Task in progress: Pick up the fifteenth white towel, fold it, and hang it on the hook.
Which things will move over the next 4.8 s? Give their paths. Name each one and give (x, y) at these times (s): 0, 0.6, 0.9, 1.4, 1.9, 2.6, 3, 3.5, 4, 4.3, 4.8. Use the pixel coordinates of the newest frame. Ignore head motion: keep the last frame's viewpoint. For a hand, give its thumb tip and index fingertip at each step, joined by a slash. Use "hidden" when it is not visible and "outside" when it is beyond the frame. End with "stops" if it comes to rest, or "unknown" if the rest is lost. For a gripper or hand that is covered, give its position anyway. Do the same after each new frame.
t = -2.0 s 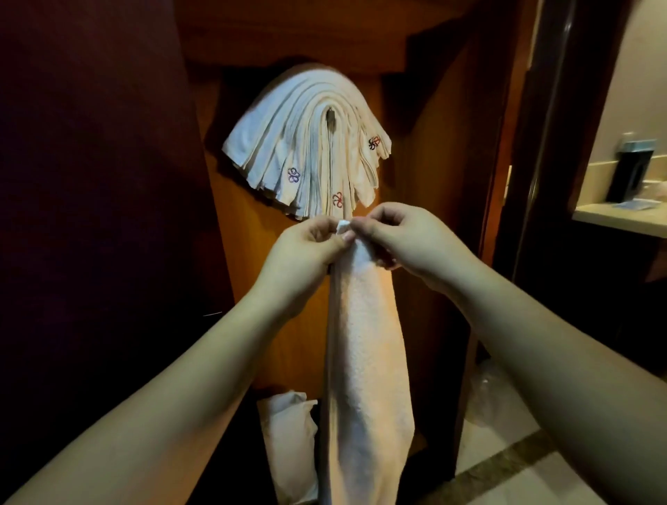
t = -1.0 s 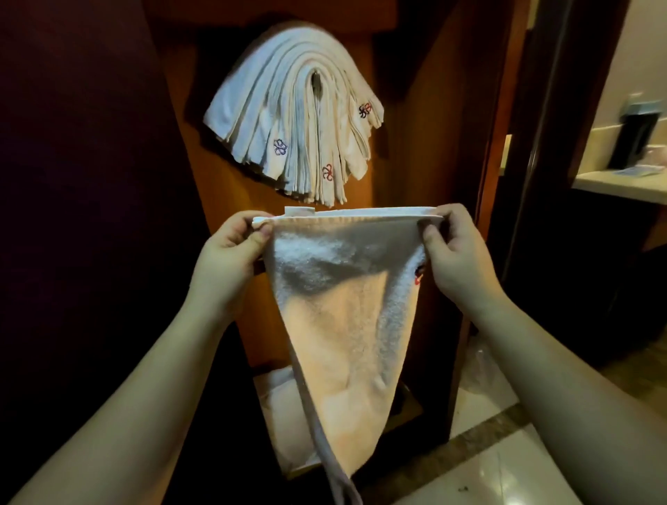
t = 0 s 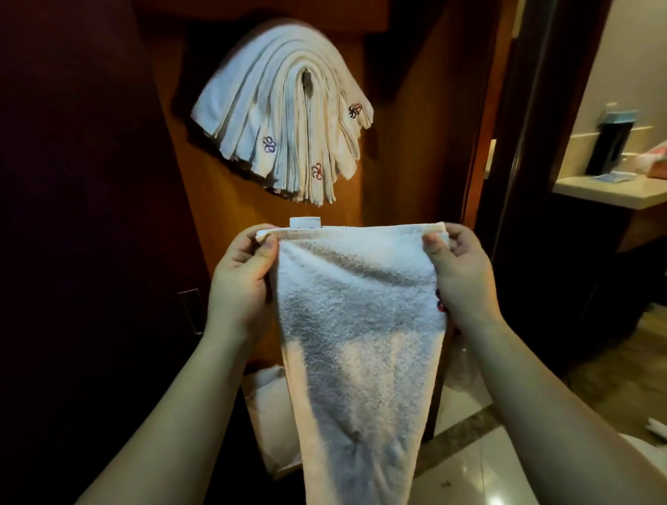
white towel with red flower embroidery: (360, 359) (334, 375) (338, 408) (347, 417) (344, 418) (362, 378) (347, 383) (327, 353) (328, 359) (330, 353) (337, 354)
left hand: (274, 237)/(283, 232) (270, 253)/(278, 248) (273, 295)/(285, 296) (333, 324)/(341, 317) (343, 323)/(364, 321) (342, 296)/(351, 289) (333, 257)/(341, 260) (312, 237)/(318, 237) (311, 228)/(317, 227) (309, 225)/(315, 222) (297, 201)/(305, 207)
right hand: (425, 232)/(431, 230) (394, 265)/(379, 266) (375, 288)/(366, 302) (353, 317)/(333, 322) (346, 312)/(333, 324) (360, 256)/(340, 257) (392, 312)/(354, 334) (344, 349)/(353, 342) (340, 349)/(354, 336) (350, 340)/(357, 344) (345, 397)/(333, 379)

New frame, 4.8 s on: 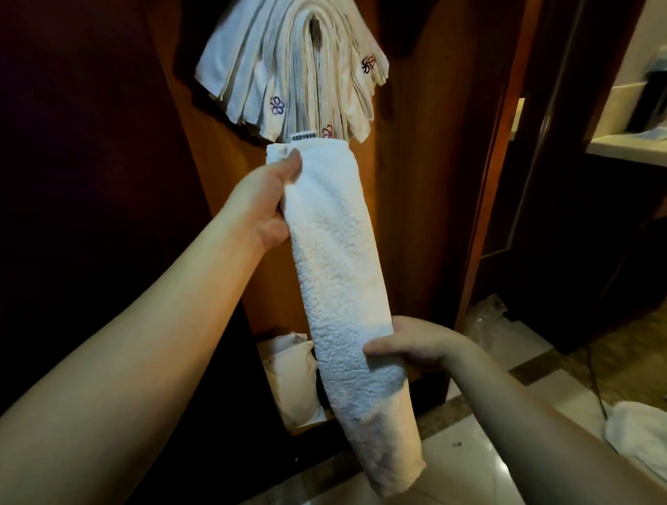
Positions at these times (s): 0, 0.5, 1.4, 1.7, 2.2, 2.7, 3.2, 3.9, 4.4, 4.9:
white towel with red flower embroidery: (349, 318) (359, 341) (384, 189) (392, 150) (430, 141) (433, 151) (413, 208) (415, 229) (418, 239) (392, 171)
left hand: (305, 158)/(314, 166) (288, 199)/(295, 204) (366, 243)/(345, 222) (379, 255)/(358, 219) (342, 291)/(347, 282) (239, 261)/(224, 248) (237, 283)/(251, 273) (234, 289)/(245, 289) (258, 340)/(253, 314) (305, 306)/(323, 314)
right hand: (357, 359)/(345, 342) (388, 357)/(351, 349) (382, 177)/(375, 202) (381, 147)/(372, 182) (436, 122)/(426, 144) (476, 130)/(478, 127) (480, 184)/(472, 180) (483, 211)/(478, 206) (470, 219)/(455, 219) (392, 165)/(381, 178)

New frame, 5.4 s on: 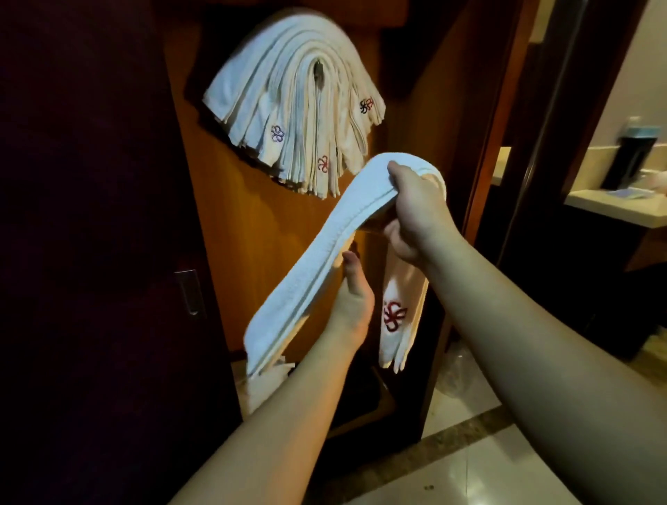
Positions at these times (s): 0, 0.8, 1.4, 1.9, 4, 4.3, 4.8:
white towel with red flower embroidery: (370, 185) (360, 184) (326, 72) (313, 2) (303, 13) stops
left hand: (356, 240)/(360, 252) (296, 170)/(309, 177) (269, 36)/(278, 59) outside (234, 110)/(239, 113) (253, 128)/(249, 136) (358, 260)/(356, 245)
right hand: (386, 166)/(374, 176) (423, 183)/(427, 191) (390, 73)/(387, 95) outside/(365, 14) (368, 109)/(365, 114) (355, 126)/(356, 134) (403, 276)/(409, 264)

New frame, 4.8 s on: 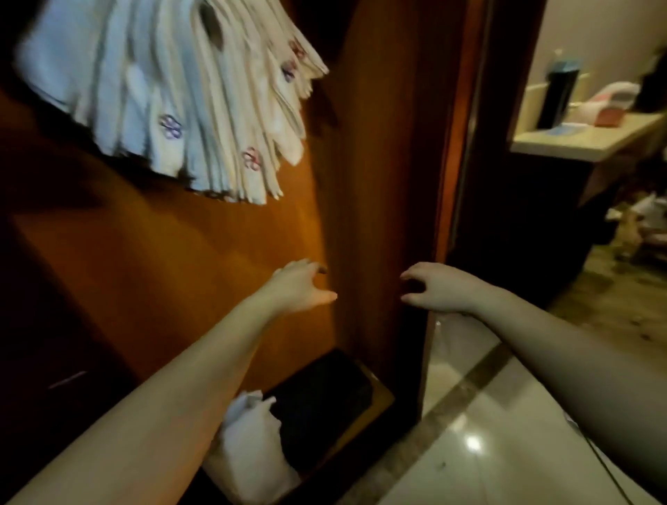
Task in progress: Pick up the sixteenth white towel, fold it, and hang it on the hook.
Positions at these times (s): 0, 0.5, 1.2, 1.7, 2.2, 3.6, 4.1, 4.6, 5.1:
white towel with small dark logo: hidden (595, 409) (595, 409) (595, 409) (595, 409) (638, 344) (652, 303) outside (622, 343)
left hand: (337, 291)/(327, 266) (531, 371)/(513, 348) (620, 366)/(610, 363) (612, 344)/(605, 346) (592, 395)/(588, 399) (641, 316)/(637, 324) outside (643, 252)/(645, 258) (550, 276)/(539, 278)
right hand: (400, 296)/(400, 274) (581, 408)/(581, 391) outside outside (613, 415)/(611, 423) (653, 331)/(655, 327) outside outside outside

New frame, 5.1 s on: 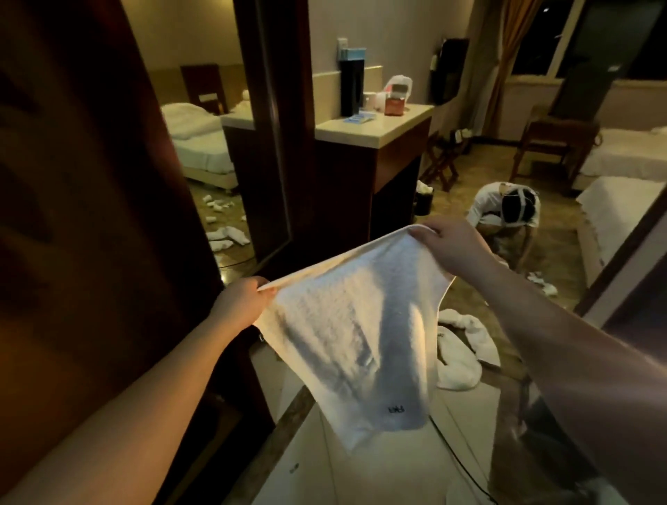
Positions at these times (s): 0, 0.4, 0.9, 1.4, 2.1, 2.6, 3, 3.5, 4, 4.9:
white towel with small dark logo: (360, 333) (231, 438) outside hidden hidden outside outside outside outside outside
left hand: (274, 286)/(271, 287) (7, 431)/(14, 425) unknown
right hand: (414, 224)/(410, 233) (333, 288)/(334, 283) outside unknown

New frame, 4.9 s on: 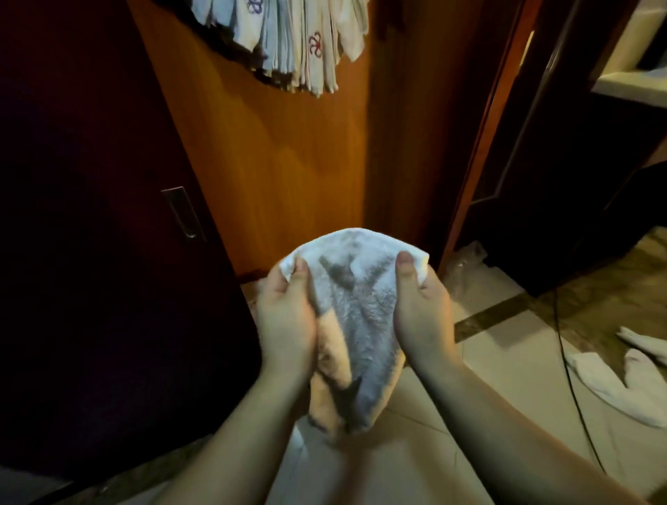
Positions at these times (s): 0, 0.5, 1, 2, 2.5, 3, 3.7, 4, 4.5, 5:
white towel with small dark logo: (356, 333) (376, 362) (372, 343) (373, 297) (341, 268) (336, 265) (352, 263) (355, 258) (376, 293) (376, 315)
left hand: (301, 258)/(319, 256) (364, 284)/(375, 265) (334, 271)/(387, 277) (375, 166)/(383, 160) (347, 118)/(354, 117) (321, 95)/(332, 97) (327, 70)/(331, 79) (312, 72)/(316, 87) (320, 131)/(310, 147) (313, 181)/(321, 210)
right hand: (404, 249)/(384, 270) (385, 272)/(367, 250) (386, 253)/(370, 255) (426, 219)/(397, 222) (345, 267)/(363, 249) (376, 239)/(383, 243) (396, 231)/(390, 245) (368, 230)/(376, 220) (398, 311)/(370, 307) (388, 292)/(365, 293)

